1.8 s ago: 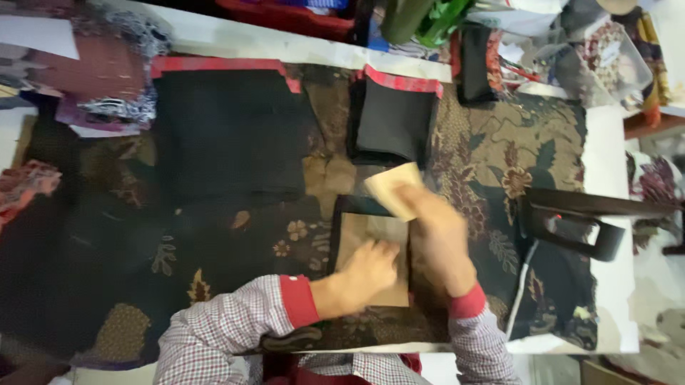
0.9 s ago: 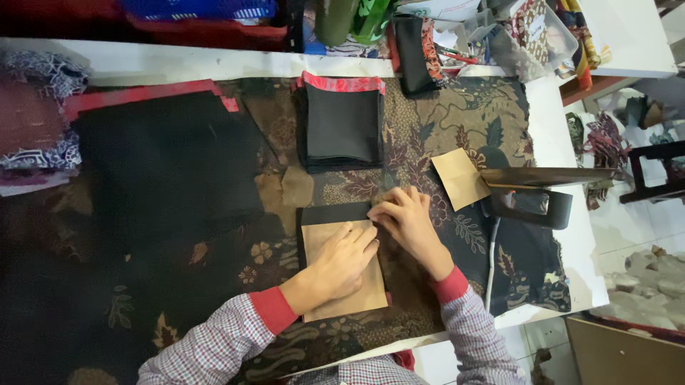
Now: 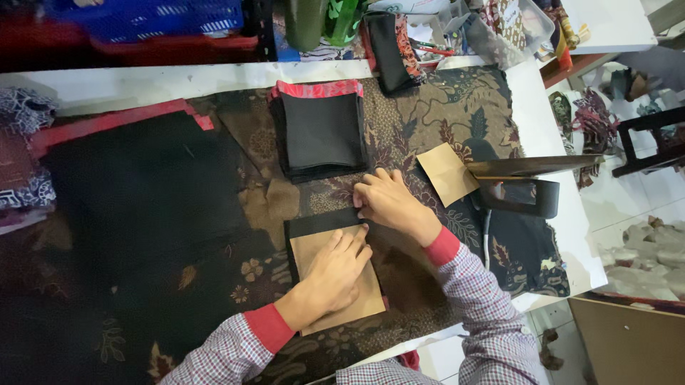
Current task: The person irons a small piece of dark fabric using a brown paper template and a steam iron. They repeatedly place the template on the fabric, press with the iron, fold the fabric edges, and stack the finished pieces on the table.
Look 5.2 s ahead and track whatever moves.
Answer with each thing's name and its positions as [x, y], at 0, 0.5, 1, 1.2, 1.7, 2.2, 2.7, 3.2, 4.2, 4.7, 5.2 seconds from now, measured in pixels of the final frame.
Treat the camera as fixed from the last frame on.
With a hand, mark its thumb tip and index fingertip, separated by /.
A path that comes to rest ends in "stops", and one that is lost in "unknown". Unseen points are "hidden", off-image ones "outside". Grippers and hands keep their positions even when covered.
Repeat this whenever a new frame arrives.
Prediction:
steam iron: [521, 184] [521, 184] [521, 184] [521, 184] [521, 184] [521, 184] [438, 234] [397, 250] [400, 262] stops
black fabric piece with red trim: [335, 268] [335, 272] [336, 275] [337, 274] [335, 274] [336, 274] [337, 275] [338, 272] [324, 281] stops
left hand: [351, 288]/[364, 248] [353, 286]/[365, 245] [357, 279]/[366, 244] [354, 276]/[364, 242] [353, 277]/[365, 243] [355, 279]/[365, 249] [357, 279]/[366, 249] [367, 273]/[365, 265] [288, 268]/[278, 248] [286, 270]/[282, 248] [286, 268]/[285, 249]
right hand: [363, 216]/[361, 205] [374, 225]/[376, 216] [376, 238]/[378, 234] [376, 242]/[377, 239] [377, 251]/[372, 242] [499, 208]/[539, 206] [427, 229]/[457, 227] [381, 239]/[406, 228] [313, 266]/[306, 246] [310, 247]/[302, 231] [301, 253]/[302, 232]

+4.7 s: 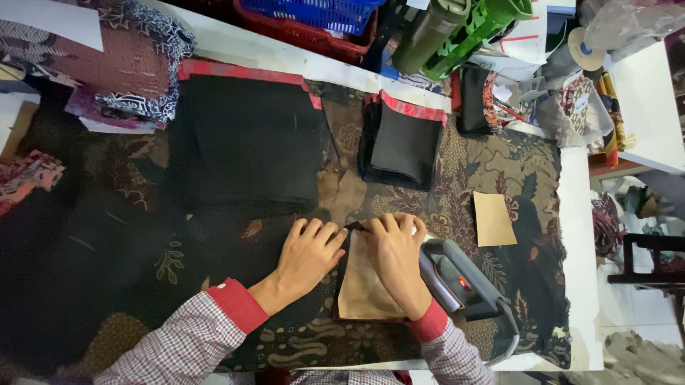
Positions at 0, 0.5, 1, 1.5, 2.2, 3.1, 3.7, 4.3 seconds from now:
steam iron: [455, 275] [455, 275] [455, 275] [455, 275] [448, 268] [399, 232] [425, 257] [579, 230]
right hand: [370, 238]/[368, 222] [362, 241]/[368, 223] [354, 232]/[355, 223] [356, 243]/[354, 234] [402, 256]/[429, 233] [368, 241]/[400, 234] [400, 259]/[428, 255] [585, 240]/[589, 234]

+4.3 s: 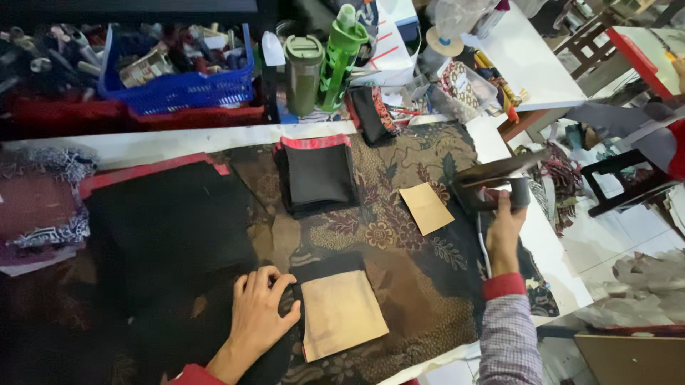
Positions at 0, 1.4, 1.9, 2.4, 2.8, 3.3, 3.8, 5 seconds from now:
small brown paper piece: [426, 209] [347, 287] [320, 312] [329, 350] [449, 273] [476, 262] stops
large brown paper template: [342, 313] [342, 313] [342, 313] [342, 313] [342, 313] [332, 315] [378, 270] [404, 200]
black fabric piece with red trim: [339, 304] [339, 318] [339, 318] [339, 318] [339, 318] [334, 309] [332, 314] [328, 309]
left hand: [297, 305]/[291, 281] [301, 312]/[294, 289] [306, 316]/[286, 287] outside outside/[340, 337] [306, 346]/[308, 325] [285, 352]/[282, 343] [307, 352]/[307, 349]
right hand: [509, 189]/[512, 183] [356, 295]/[337, 274] [321, 302]/[304, 281] [331, 326]/[315, 312] [418, 282]/[409, 252] [375, 349]/[368, 331] [450, 291]/[444, 286] [378, 336]/[370, 322]

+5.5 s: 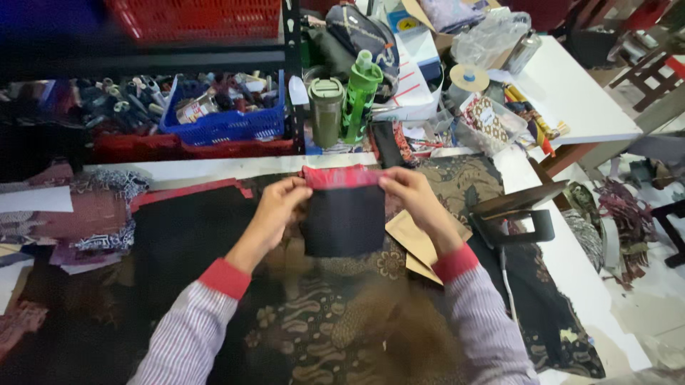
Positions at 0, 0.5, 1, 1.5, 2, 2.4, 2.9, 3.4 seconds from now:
black fabric piece with red trim: [345, 216] [339, 199] [337, 204] hidden hidden hidden hidden hidden
stack of folded black fabric pieces with red trim: [340, 198] [340, 198] [340, 198] [335, 205] [349, 258] [341, 355] [341, 330] [319, 346]
left hand: [307, 193]/[310, 191] [312, 173]/[312, 178] [318, 185]/[291, 178] [314, 197]/[302, 190] [307, 251]/[307, 242] [301, 379]/[308, 368] [289, 357]/[267, 322] [314, 331]/[322, 325]
right hand: [384, 183]/[379, 182] [362, 171]/[366, 174] [356, 179]/[374, 182] [350, 194]/[362, 190] [391, 248]/[377, 235] [383, 383]/[375, 361] [379, 324]/[381, 302] [353, 325]/[353, 304]

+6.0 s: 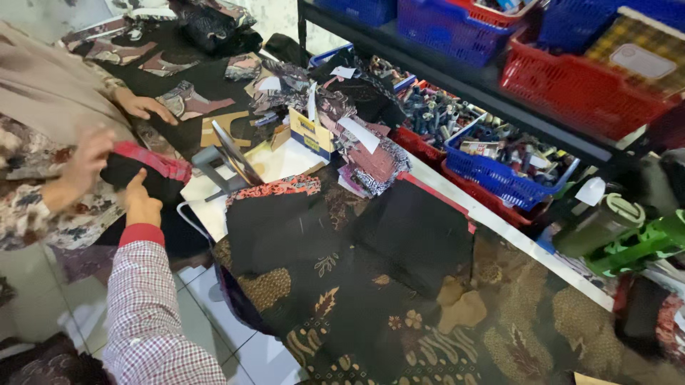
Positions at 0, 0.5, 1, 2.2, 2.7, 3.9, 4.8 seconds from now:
large brown paper template: [599, 381] [599, 381] [599, 381] [599, 381] [599, 381] [599, 381] outside
stack of folded black fabric pieces with red trim: [147, 173] [148, 157] hidden hidden hidden hidden hidden
black fabric piece with red trim: hidden hidden hidden [491, 278] outside outside outside
left hand: [141, 155]/[142, 165] [140, 130]/[142, 121] unknown

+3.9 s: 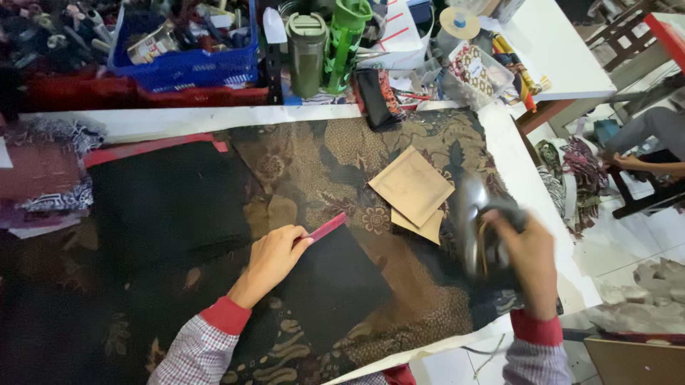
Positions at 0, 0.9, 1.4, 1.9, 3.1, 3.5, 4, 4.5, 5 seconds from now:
large brown paper template: [411, 186] [411, 188] [346, 239] [323, 283] stops
steam iron: [487, 237] [504, 188] stops
black fabric piece with red trim: [330, 276] [327, 261] [317, 281] [317, 275] [320, 274] stops
left hand: [311, 239]/[305, 239] [333, 311]/[337, 295] [330, 337]/[327, 322] [296, 314]/[283, 252] [299, 325]/[283, 253] [299, 325]/[283, 254] [300, 327]/[283, 255] [301, 326]/[284, 254] [326, 318]/[335, 264]
right hand: [490, 222]/[492, 214] [415, 230]/[420, 215] [397, 278]/[384, 261] [366, 316]/[350, 298] [364, 307]/[356, 289] stops

